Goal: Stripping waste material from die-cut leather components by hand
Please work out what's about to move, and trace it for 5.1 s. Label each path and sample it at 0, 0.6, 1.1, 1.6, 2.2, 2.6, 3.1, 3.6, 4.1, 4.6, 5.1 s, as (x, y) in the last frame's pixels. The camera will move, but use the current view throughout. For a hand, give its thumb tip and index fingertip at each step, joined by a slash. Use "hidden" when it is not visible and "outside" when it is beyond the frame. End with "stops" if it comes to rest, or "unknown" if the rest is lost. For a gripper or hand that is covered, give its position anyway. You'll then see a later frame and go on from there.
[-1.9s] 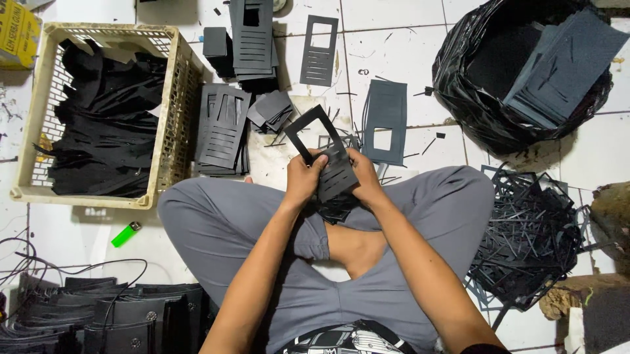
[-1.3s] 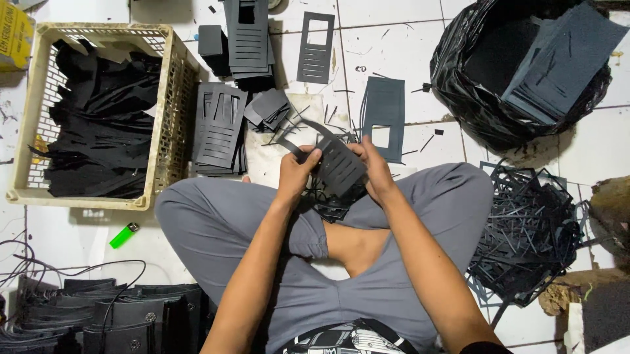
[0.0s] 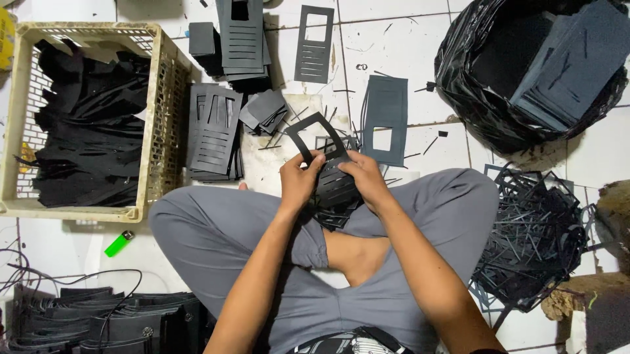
black slotted leather panel with window: (326, 160) (333, 165) (320, 147) (190, 135) (198, 137) stops
black slotted leather panel with window and blue-grey back: (385, 120) (385, 120) (385, 120) (385, 120) (385, 120) (385, 120) (380, 122) (381, 117) (334, 174) (327, 173) (336, 174)
left hand: (320, 158)/(320, 156) (312, 155)/(316, 153) (289, 166)/(290, 140) (148, 149)/(140, 131) (231, 146)/(234, 136) (314, 159)/(322, 154) (309, 158)/(317, 153) (304, 158)/(312, 154) (294, 156)/(305, 140) (312, 154)/(318, 161) (332, 165)/(330, 175)
right hand: (340, 168)/(335, 154) (345, 162)/(344, 146) (332, 155)/(334, 132) (229, 137)/(231, 115) (380, 165)/(379, 149) (371, 169)/(374, 155) (376, 165)/(374, 156) (398, 133)/(394, 128) (346, 157)/(349, 133) (324, 179)/(327, 173) (345, 155)/(339, 154)

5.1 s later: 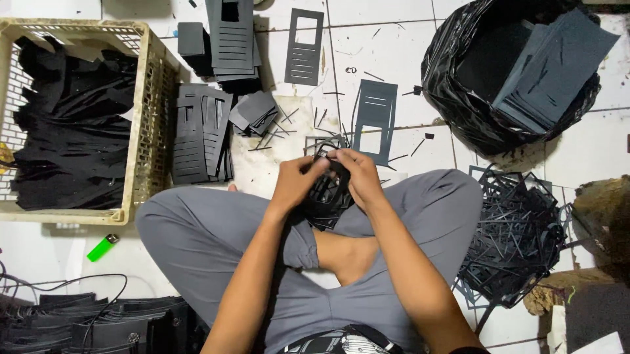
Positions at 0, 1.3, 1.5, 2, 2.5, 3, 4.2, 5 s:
black slotted leather panel with window and blue-grey back: (329, 171) (335, 154) (308, 151) (293, 142) (319, 162) stops
left hand: (326, 163)/(323, 172) (324, 171)/(322, 174) (298, 147)/(301, 154) (278, 139)/(283, 134) (309, 153)/(312, 155) (319, 162)/(317, 161) (316, 157)/(313, 157) (314, 150)/(312, 149)
right hand: (338, 153)/(331, 152) (366, 136)/(360, 137) (327, 161)/(320, 165) (321, 176)/(317, 179) (335, 161)/(332, 157) (323, 167)/(323, 167) (326, 164)/(323, 160) (333, 155)/(331, 163)

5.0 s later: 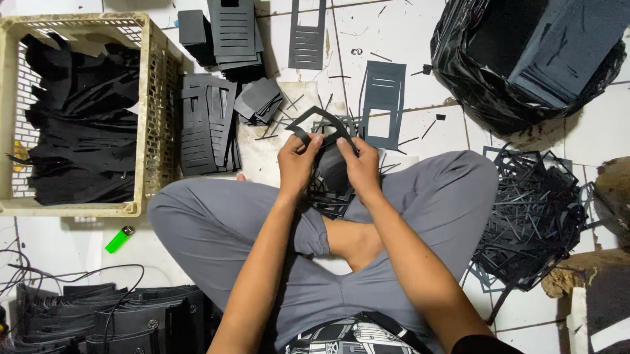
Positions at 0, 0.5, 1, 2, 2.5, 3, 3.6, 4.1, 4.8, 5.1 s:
black slotted leather panel with window and blue-grey back: (327, 150) (323, 148) (318, 145) (321, 144) (324, 148) (322, 144) (322, 135) (318, 133) stops
left hand: (321, 138)/(319, 136) (328, 147)/(323, 150) (321, 144)/(318, 146) (321, 145)/(320, 146) (325, 140)/(323, 149) (319, 137)/(320, 147) (329, 144)/(325, 146) (325, 143)/(322, 149) (326, 144)/(324, 143) (329, 142)/(325, 141)
right hand: (341, 142)/(339, 150) (330, 153)/(332, 153) (330, 147)/(331, 151) (329, 146)/(327, 143) (337, 144)/(332, 139) (330, 143)/(339, 133) (334, 145)/(336, 145) stops

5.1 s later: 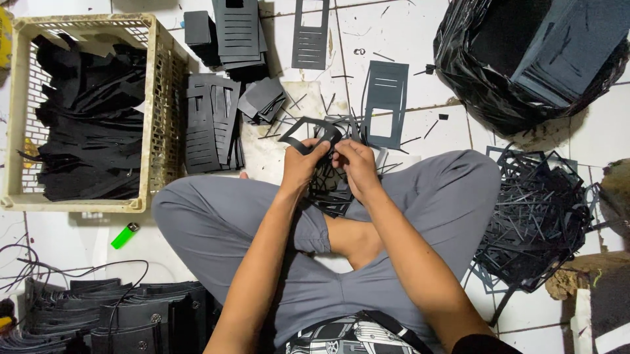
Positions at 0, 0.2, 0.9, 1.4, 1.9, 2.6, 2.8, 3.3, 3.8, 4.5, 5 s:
left hand: (329, 144)/(326, 142) (328, 144)/(326, 142) (329, 143)/(326, 140) (335, 144)/(333, 144) (333, 144)/(332, 141) (317, 133)/(319, 136) (327, 137)/(323, 138) (325, 141)/(327, 144) (321, 137)/(325, 140) (331, 140)/(324, 139) (328, 139)/(323, 141)
right hand: (337, 145)/(334, 148) (336, 144)/(333, 148) (335, 144)/(333, 147) (337, 144)/(336, 148) (335, 152)/(336, 154) (338, 143)/(341, 133) (337, 146)/(339, 143) (333, 146)/(332, 144) (334, 139)/(353, 120) (335, 146)/(337, 145) (336, 142)/(335, 143)

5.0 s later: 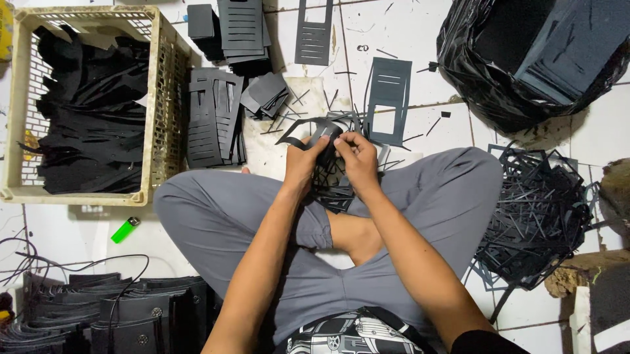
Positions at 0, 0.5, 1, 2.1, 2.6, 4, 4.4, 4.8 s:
left hand: (330, 138)/(324, 140) (327, 140)/(326, 143) (335, 141)/(336, 145) (328, 135)/(326, 135) stops
right hand: (338, 141)/(337, 142) (335, 141)/(332, 143) (342, 145)/(341, 149) (333, 144)/(331, 145) (336, 140)/(336, 138) (345, 141)/(349, 136) (343, 142)/(347, 129) (337, 146)/(342, 141)

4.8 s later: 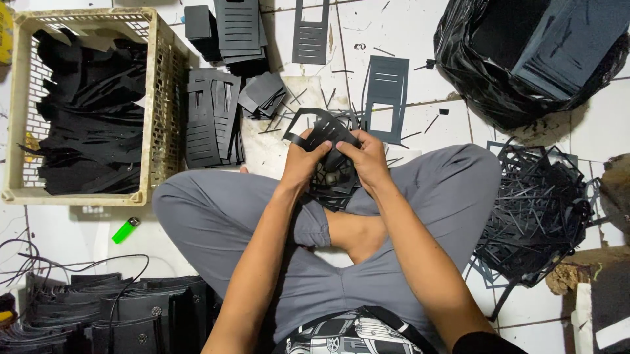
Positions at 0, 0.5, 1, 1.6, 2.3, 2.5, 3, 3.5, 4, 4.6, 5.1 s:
left hand: (332, 145)/(327, 133) (332, 143)/(327, 132) (326, 138)/(322, 129) (319, 138)/(315, 128) (337, 145)/(329, 139) (335, 143)/(330, 138) (332, 143)/(329, 142) (327, 140)/(322, 140) (332, 140)/(330, 135) (323, 134)/(322, 133) (330, 143)/(324, 147)
right hand: (336, 146)/(341, 142) (342, 147)/(342, 141) (359, 139)/(347, 131) (353, 150)/(348, 139) (341, 143)/(341, 139) (341, 145)/(341, 141) (343, 143)/(344, 141) (334, 143)/(335, 141) (339, 140)/(345, 152) (340, 139)/(344, 139) (334, 146)/(337, 148)

